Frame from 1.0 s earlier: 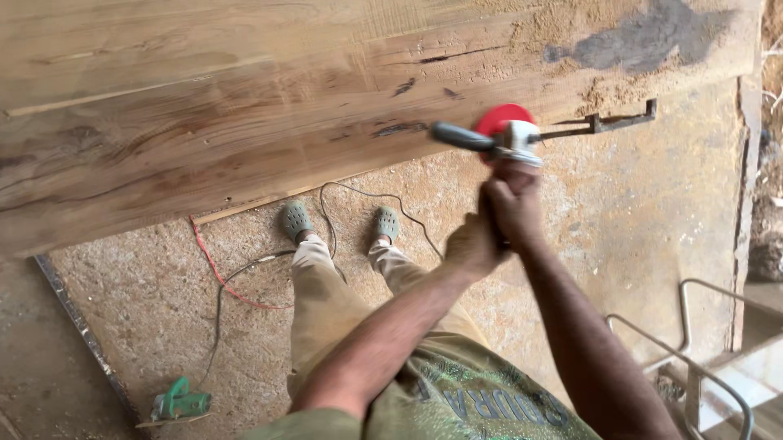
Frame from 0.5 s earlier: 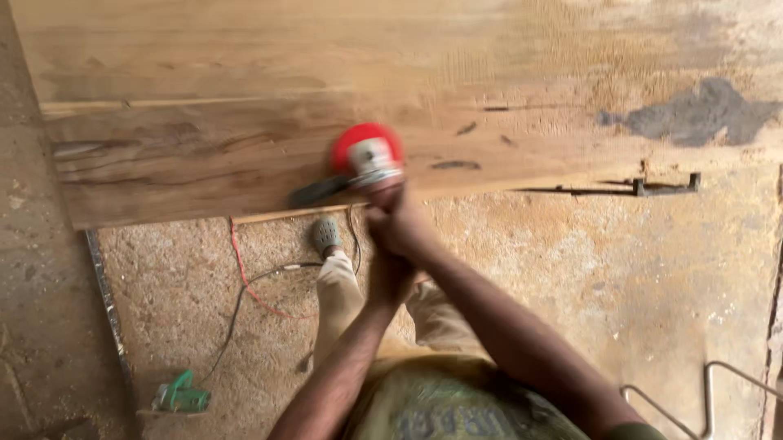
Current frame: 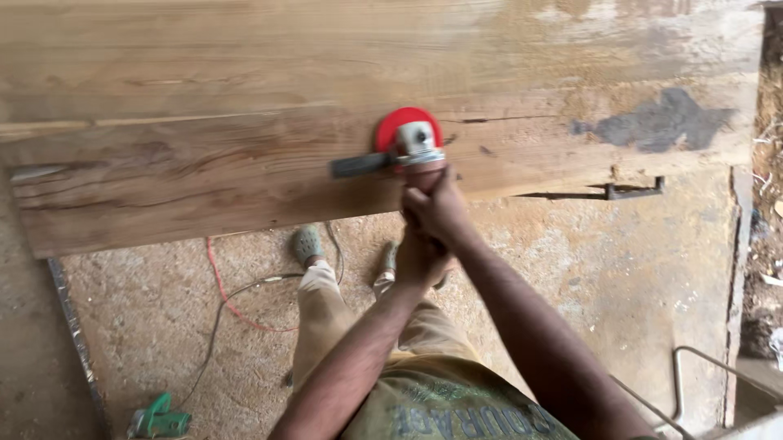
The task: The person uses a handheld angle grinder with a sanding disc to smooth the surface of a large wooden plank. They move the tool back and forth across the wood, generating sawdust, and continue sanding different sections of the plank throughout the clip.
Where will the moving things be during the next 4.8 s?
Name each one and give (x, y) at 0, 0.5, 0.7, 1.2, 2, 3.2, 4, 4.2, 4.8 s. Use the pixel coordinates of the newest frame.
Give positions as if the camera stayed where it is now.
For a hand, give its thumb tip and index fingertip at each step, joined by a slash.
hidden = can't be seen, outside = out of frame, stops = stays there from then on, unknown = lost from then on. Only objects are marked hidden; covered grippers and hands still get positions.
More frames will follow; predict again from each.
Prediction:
angle grinder with red sanding disc: (420, 156) (483, 151) (384, 157) (315, 174) (484, 136) (422, 182) (327, 220) (401, 212) (326, 230)
left hand: (456, 237)/(426, 216) (494, 237)/(453, 186) (420, 238)/(392, 214) (373, 235)/(325, 211) (499, 205)/(467, 190) (452, 248)/(409, 214) (375, 272)/(345, 252) (427, 282)/(394, 249) (377, 285)/(343, 262)
right hand: (408, 190)/(439, 171) (464, 181)/(495, 169) (371, 192)/(401, 168) (313, 210)/(349, 168) (465, 168)/(482, 140) (408, 209)/(441, 187) (324, 258)/(350, 227) (389, 245)/(418, 222) (324, 267)/(353, 235)

